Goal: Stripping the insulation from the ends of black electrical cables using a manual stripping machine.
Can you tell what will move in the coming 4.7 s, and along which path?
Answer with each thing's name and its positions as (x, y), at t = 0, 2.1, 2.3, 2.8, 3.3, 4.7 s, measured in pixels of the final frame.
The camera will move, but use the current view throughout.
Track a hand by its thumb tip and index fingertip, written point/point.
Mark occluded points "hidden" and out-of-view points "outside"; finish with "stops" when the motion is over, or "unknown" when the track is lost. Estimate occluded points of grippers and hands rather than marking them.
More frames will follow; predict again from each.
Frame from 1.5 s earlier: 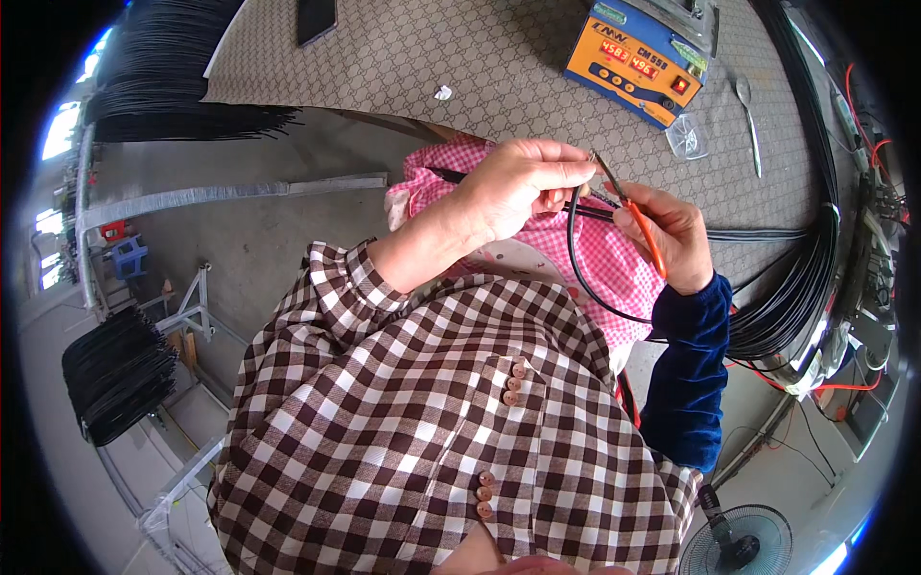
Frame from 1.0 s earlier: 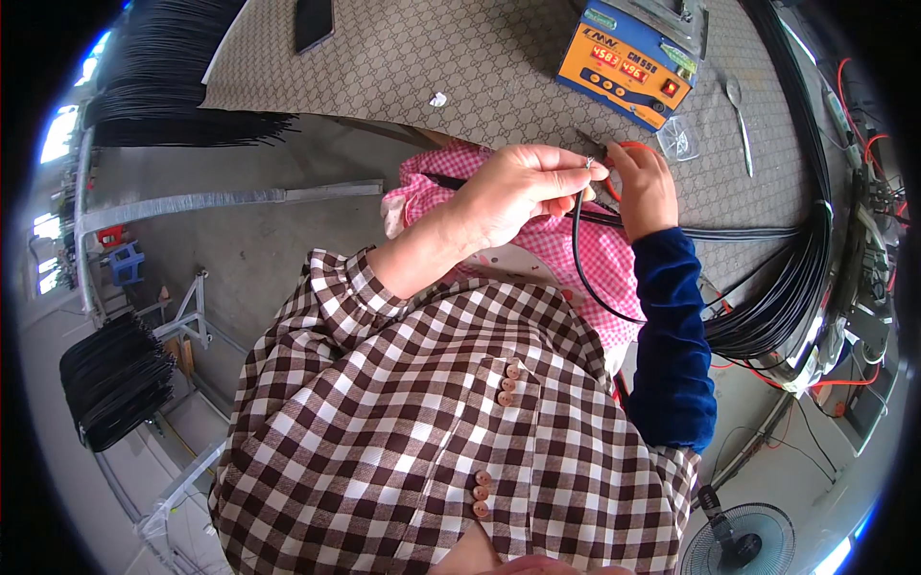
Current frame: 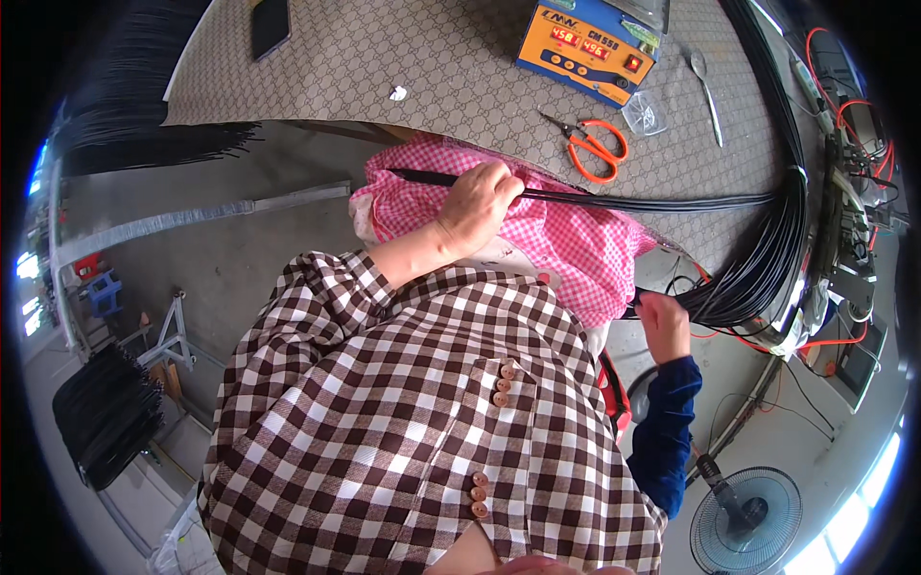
black electrical cable: hidden (521, 205) (524, 204) (535, 201) (536, 190) (549, 193)
left hand: (512, 193)/(511, 187) (507, 184)/(507, 167) (518, 180)/(519, 167) (512, 175)/(521, 170) (517, 162)/(531, 156) (516, 146)/(541, 169)
right hand: (642, 313)/(646, 303) (516, 221)/(525, 211) (521, 214)/(523, 206) (546, 213)/(537, 210) (545, 200)/(536, 202) (555, 201)/(550, 197)

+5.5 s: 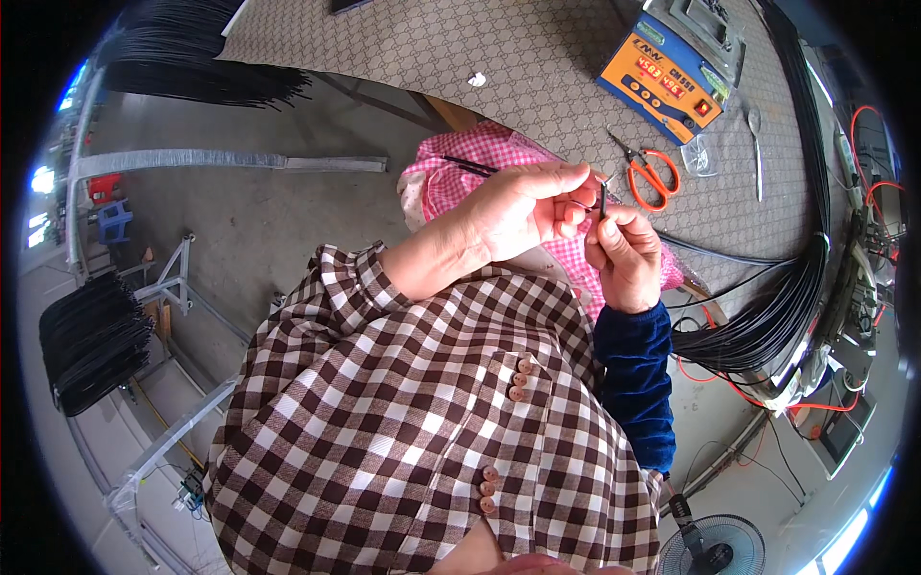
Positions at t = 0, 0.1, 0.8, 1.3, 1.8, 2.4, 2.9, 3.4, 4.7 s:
black electrical cable: (602, 213) (604, 214) (595, 231) (605, 216) (605, 220) stops
left hand: (577, 162)/(595, 184) (580, 165)/(598, 184) (599, 192)/(597, 192) (596, 183)/(606, 183) (586, 165)/(598, 191) (586, 168)/(601, 193) (584, 174)/(600, 193) (582, 164)/(595, 189) (587, 166)/(596, 183)
right hand: (607, 222)/(601, 213) (609, 225)/(601, 216) (609, 231)/(590, 235) (614, 223)/(604, 222) (618, 227)/(606, 227) (620, 226)/(605, 226) (615, 221)/(601, 221) (614, 223)/(602, 225) (616, 227)/(598, 229)

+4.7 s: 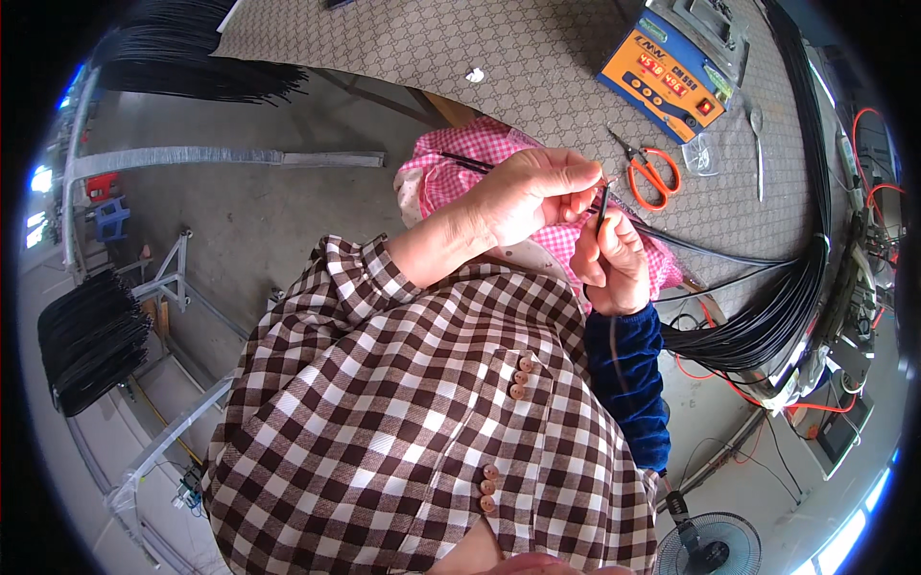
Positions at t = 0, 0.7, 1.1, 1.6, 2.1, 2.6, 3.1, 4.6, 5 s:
black electrical cable: (600, 220) (666, 241) (726, 190) (728, 184) (733, 183) (763, 190) (806, 164) (773, 116) (770, 113)
left hand: (589, 164)/(597, 181) (586, 159)/(604, 175) (583, 172)/(598, 187) (580, 178)/(594, 187) (578, 178)/(592, 187) (574, 175)/(586, 183) (584, 178)/(594, 178) (697, 33)/(740, 96) (708, 40)/(749, 100)
right hand: (617, 225)/(599, 227) (683, 207)/(675, 206) (728, 192)/(727, 199) (732, 190)/(731, 195) (741, 189)/(742, 193) (763, 190)/(767, 186) (802, 169)/(811, 166) (762, 122)/(784, 114) (756, 118)/(775, 105)

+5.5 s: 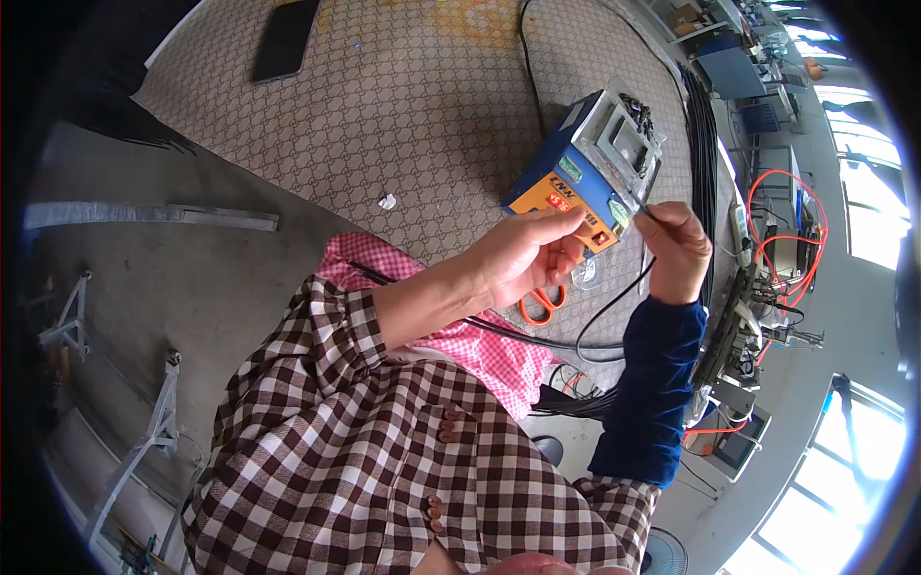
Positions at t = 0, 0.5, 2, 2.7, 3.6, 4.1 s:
black electrical cable: (646, 267) (663, 176) (655, 173) (656, 174) (638, 180) (645, 178)
left hand: (575, 206)/(589, 236) (540, 250)/(545, 265) stops
right hand: (639, 219)/(653, 213) (661, 180)/(667, 176) (655, 178)/(658, 171) (657, 179)/(659, 173) (645, 185)/(645, 184) (651, 182)/(650, 181)

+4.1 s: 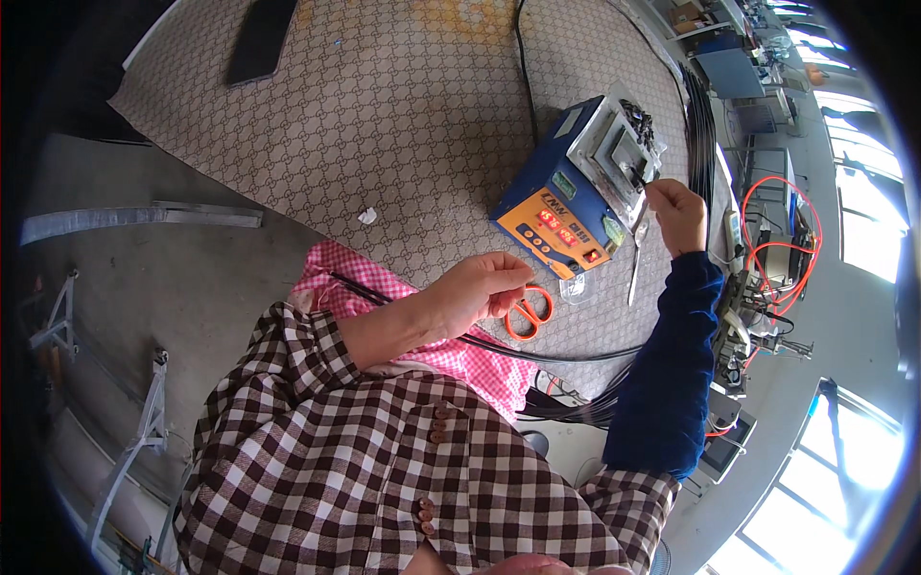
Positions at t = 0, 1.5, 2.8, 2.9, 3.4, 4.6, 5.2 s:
black electrical cable: (643, 185) (643, 173) (642, 193) (640, 191) (637, 191) (619, 275) (574, 265)
left hand: (528, 270)/(530, 278) (525, 270)/(528, 280) (523, 273)/(526, 278) (523, 273)/(526, 278) (524, 272)/(528, 278) (535, 279)/(537, 284) (534, 239)/(540, 248)
right hand: (649, 191)/(648, 189) (649, 170)/(654, 172) (644, 189)/(643, 184) (643, 189)/(642, 184) (639, 192)/(641, 187) (625, 222)/(617, 219) (587, 248)/(577, 248)

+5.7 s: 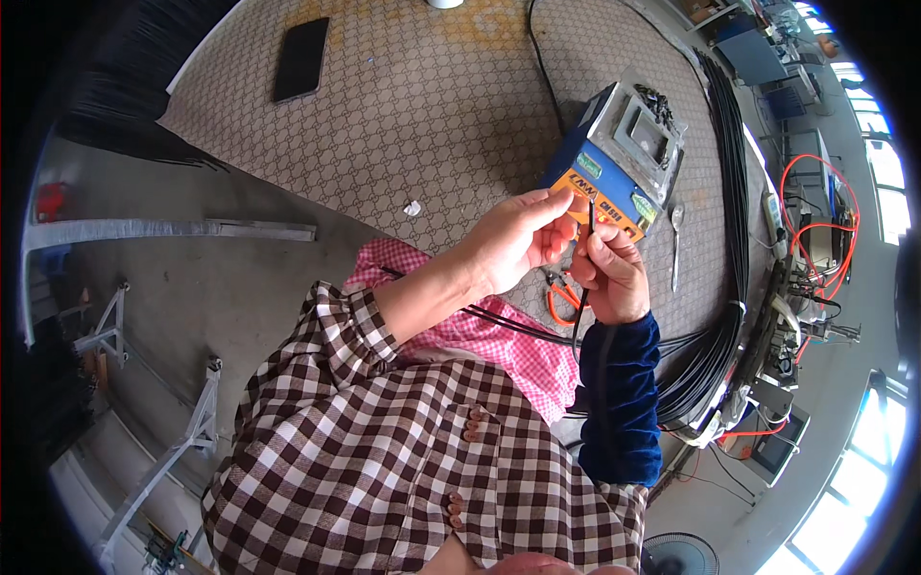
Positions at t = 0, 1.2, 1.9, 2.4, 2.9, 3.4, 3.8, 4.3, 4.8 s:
black electrical cable: (589, 247) (582, 251) (585, 247) (595, 239) (682, 168) (674, 161) (672, 160) (661, 217) (627, 266)
left hand: (561, 190)/(582, 208) (571, 196)/(576, 219) (564, 197)/(575, 215) (564, 198)/(579, 215) (549, 221)/(563, 232) (546, 228)/(560, 238) (546, 228)/(562, 240) (554, 226)/(562, 234) (575, 240)/(591, 242)
right hand: (598, 237)/(591, 233) (591, 252)/(584, 240) (586, 250)/(590, 238) (597, 244)/(604, 232) (681, 174)/(684, 163) (677, 166)/(678, 156) (677, 165)/(678, 155) (659, 206)/(662, 194) (631, 251)/(634, 242)

